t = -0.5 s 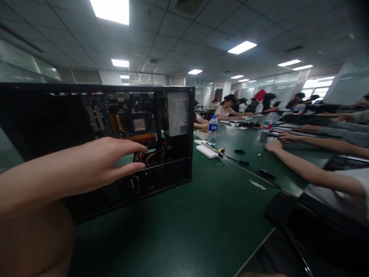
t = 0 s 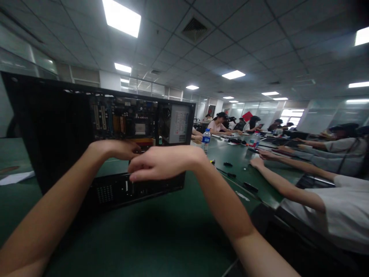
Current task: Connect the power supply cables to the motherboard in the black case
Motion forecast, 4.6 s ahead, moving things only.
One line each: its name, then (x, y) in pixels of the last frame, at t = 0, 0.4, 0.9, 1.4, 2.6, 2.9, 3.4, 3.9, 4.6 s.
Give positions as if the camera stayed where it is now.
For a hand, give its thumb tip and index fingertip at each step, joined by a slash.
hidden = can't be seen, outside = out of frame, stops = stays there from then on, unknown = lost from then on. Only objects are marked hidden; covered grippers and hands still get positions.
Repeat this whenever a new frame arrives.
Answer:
multicolored power cable bundle: (143, 159) (138, 158) (138, 162) (136, 163) (143, 162) (144, 157) (154, 161) (156, 160) (157, 160)
right hand: (131, 181)/(131, 181) (136, 157)/(139, 152) (136, 162)/(135, 161) (129, 164)/(125, 162) (135, 157)/(131, 154) (130, 141)/(123, 132) (148, 168)/(137, 153) (150, 165)/(142, 152) (152, 165)/(144, 151)

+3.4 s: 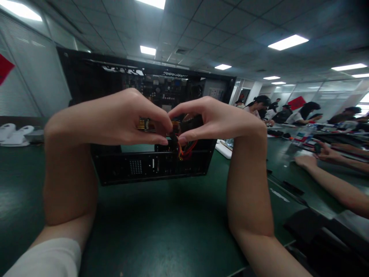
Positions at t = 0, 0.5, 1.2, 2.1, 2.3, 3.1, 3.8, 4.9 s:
multicolored power cable bundle: (182, 138) (184, 139) (185, 139) (185, 145) (186, 145) (186, 147) (189, 140) (177, 165)
left hand: (168, 145)/(170, 138) (178, 132)/(177, 131) (180, 123)/(179, 123) (181, 128)/(182, 125) (182, 130)/(181, 127) (179, 131)/(177, 125) (185, 126)/(191, 108) (168, 156)/(173, 154)
right hand: (178, 144)/(166, 128) (180, 141)/(171, 128) (181, 141)/(172, 128) (182, 146)/(175, 137) (182, 147)/(174, 137) (182, 148)/(167, 134) (172, 116)/(166, 117) (161, 165)/(167, 160)

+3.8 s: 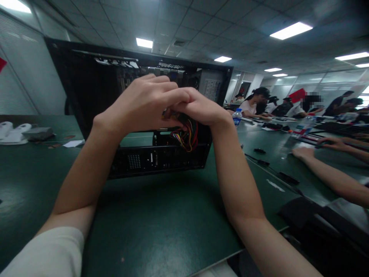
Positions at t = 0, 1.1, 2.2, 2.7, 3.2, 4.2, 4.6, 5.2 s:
multicolored power cable bundle: (184, 132) (173, 157) (173, 131) (169, 132) (172, 129) (161, 134) stops
left hand: (180, 118)/(186, 100) (163, 149)/(169, 147) (162, 128)/(159, 132) (158, 127)/(160, 124) (161, 123)/(164, 118) (159, 128)/(160, 131) (146, 124)/(151, 124) (156, 127)/(159, 129)
right hand: (167, 108)/(161, 111) (157, 157)/(163, 153) (163, 111)/(164, 101) (161, 117)/(157, 113) (178, 115)/(166, 109) (170, 128)/(165, 125) (174, 126)/(169, 121) (171, 131)/(167, 129)

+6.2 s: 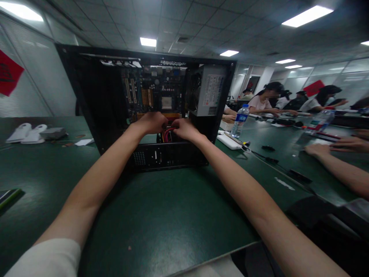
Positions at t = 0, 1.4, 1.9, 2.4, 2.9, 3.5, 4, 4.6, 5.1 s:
multicolored power cable bundle: (168, 133) (163, 125) (165, 129) (165, 130) (163, 133) stops
right hand: (174, 131)/(170, 128) (175, 119)/(173, 116) (172, 126)/(171, 125) (171, 126)/(169, 123) (171, 128)/(171, 126) (173, 129)/(172, 128) stops

